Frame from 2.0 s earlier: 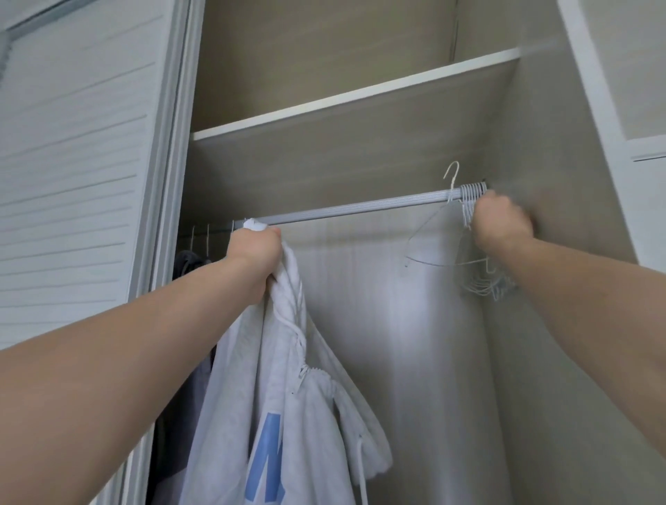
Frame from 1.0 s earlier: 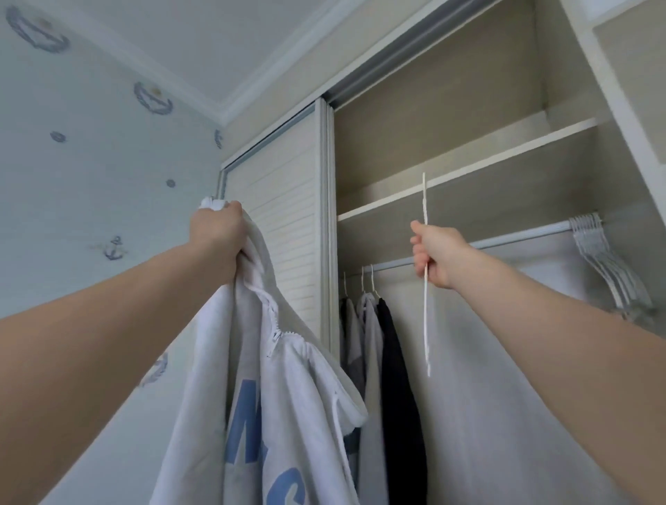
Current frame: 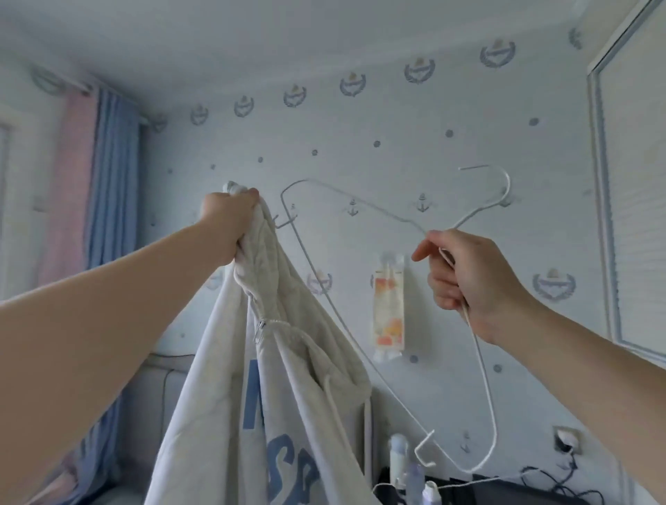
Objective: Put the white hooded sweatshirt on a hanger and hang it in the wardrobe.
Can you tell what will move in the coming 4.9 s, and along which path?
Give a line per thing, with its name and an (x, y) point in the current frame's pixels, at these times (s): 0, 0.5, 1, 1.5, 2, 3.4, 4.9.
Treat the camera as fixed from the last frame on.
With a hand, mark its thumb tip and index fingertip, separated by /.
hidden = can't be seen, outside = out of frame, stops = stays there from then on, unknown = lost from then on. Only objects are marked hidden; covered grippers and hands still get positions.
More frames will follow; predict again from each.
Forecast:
white hooded sweatshirt: (265, 375) outside outside outside outside outside outside
white wire hanger: (416, 292) (145, 369) outside outside outside outside outside
left hand: (256, 188)/(249, 205) (8, 220)/outside outside outside outside outside outside
right hand: (429, 241)/(419, 260) (148, 328)/(123, 354) outside outside outside outside outside

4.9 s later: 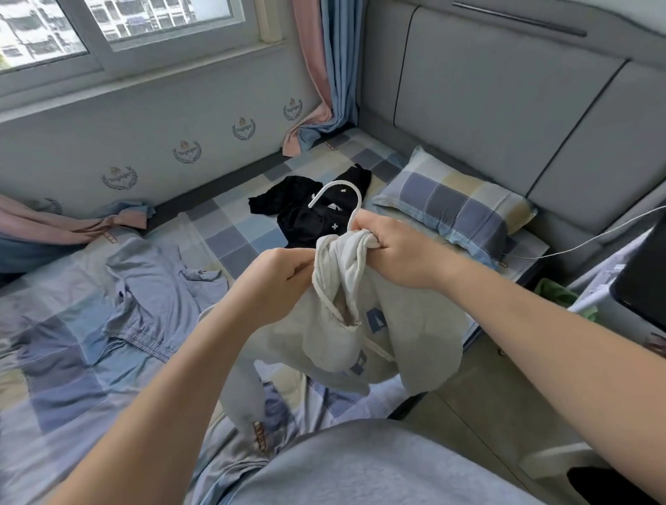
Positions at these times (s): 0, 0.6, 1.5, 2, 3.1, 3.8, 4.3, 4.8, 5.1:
white hooded sweatshirt: (349, 333) (356, 335) (341, 330) (313, 334) (309, 336) (332, 328) (311, 311) (340, 319) (332, 307)
white wire hanger: (352, 221) (393, 247) (327, 216) (292, 216) (288, 224) (313, 207) (335, 220) (317, 201) (303, 182)
left hand: (315, 261)/(302, 283) (250, 228)/(256, 243) (287, 242)/(268, 252) (244, 237)/(221, 257) (244, 250)/(222, 268) (250, 220)/(251, 230) (176, 199)/(190, 181) (284, 217)/(269, 230) (262, 202)/(247, 216)
right hand: (354, 247)/(355, 251) (371, 246)/(401, 270) (302, 221)/(328, 245) (399, 270)/(389, 253) (411, 232)/(379, 219) (307, 207)/(326, 227) (327, 227)/(349, 242) (311, 200)/(328, 220) (403, 231)/(403, 218)

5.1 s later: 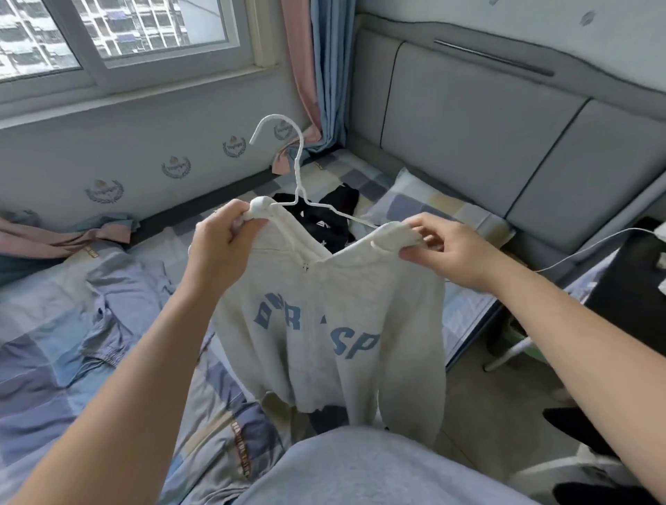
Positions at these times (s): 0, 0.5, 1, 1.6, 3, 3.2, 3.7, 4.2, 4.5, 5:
white hooded sweatshirt: (328, 323) (393, 336) outside hidden hidden hidden hidden hidden hidden hidden
white wire hanger: (302, 201) (442, 250) outside hidden hidden hidden hidden hidden hidden hidden
left hand: (260, 219)/(246, 233) (397, 251)/(388, 253) outside outside unknown
right hand: (397, 249)/(396, 236) (492, 308)/(481, 307) outside unknown

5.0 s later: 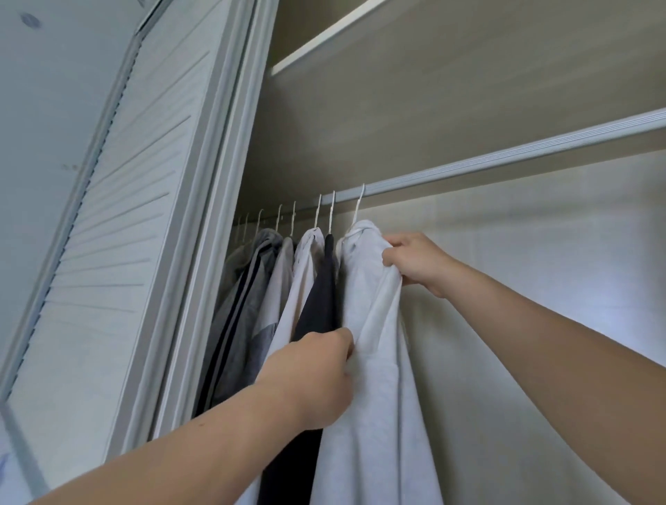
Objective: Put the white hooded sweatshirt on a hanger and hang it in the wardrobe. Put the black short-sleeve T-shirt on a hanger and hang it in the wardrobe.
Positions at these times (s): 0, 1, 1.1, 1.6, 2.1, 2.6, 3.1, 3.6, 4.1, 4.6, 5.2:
white hooded sweatshirt: (375, 364) outside outside outside hidden hidden hidden hidden hidden hidden hidden
white wire hanger: (356, 214) (325, 218) (325, 218) hidden hidden hidden hidden hidden hidden hidden hidden
left hand: (338, 366)/(341, 365) (226, 429)/(217, 411) outside/(151, 451) unknown
right hand: (392, 263)/(388, 266) (276, 334)/(292, 288) (220, 385)/(243, 319) unknown

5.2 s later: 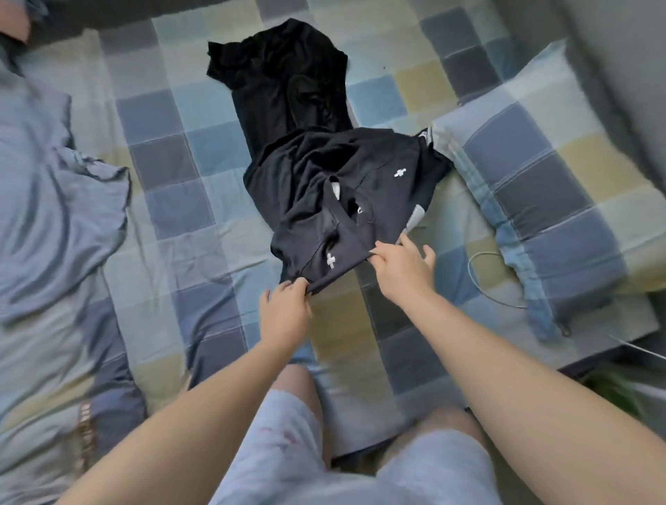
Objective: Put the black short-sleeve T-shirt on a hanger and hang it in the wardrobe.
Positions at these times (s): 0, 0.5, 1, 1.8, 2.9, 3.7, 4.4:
black T-shirt with white print: (343, 203) (475, 461) outside hidden hidden outside hidden
left hand: (299, 292)/(304, 298) (323, 376)/(323, 373) outside unknown
right hand: (376, 252)/(366, 252) (551, 357)/(551, 400) unknown

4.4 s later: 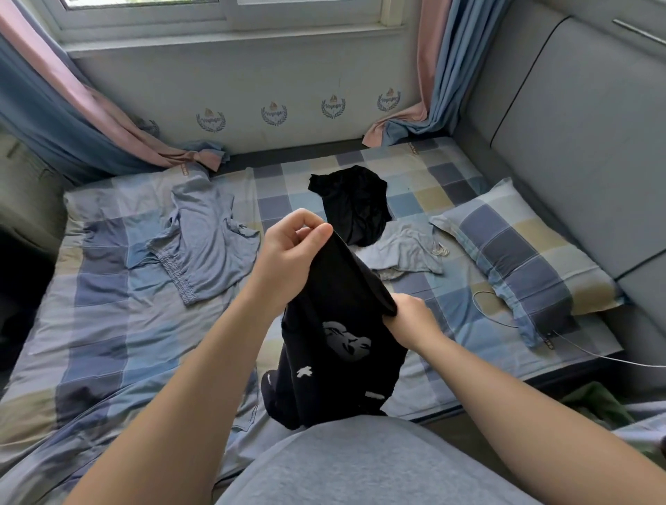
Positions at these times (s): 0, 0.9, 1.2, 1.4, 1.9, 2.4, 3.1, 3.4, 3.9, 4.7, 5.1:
black T-shirt with white print: (335, 333) (375, 299) (351, 303) (321, 321) (313, 329) (330, 311) (363, 331) (370, 322) (326, 328) (385, 343) (376, 307)
left hand: (327, 224)/(324, 239) (365, 309)/(366, 311) (315, 249)/(330, 266) (318, 233)/(336, 249) (344, 267)/(350, 238) (324, 272)/(333, 227) (349, 290)/(335, 283) (361, 304)/(367, 306) (315, 255)/(329, 252) (349, 304)/(323, 291) (334, 314)/(336, 319)
right hand: (386, 311)/(391, 321) (380, 225)/(373, 238) (406, 217)/(397, 206) (378, 242)/(370, 239) (331, 306)/(327, 295) (365, 310)/(365, 323) (381, 248)/(365, 259) (386, 240)/(371, 243) (330, 358)/(341, 323) (381, 277)/(371, 281) (411, 245)/(399, 243)

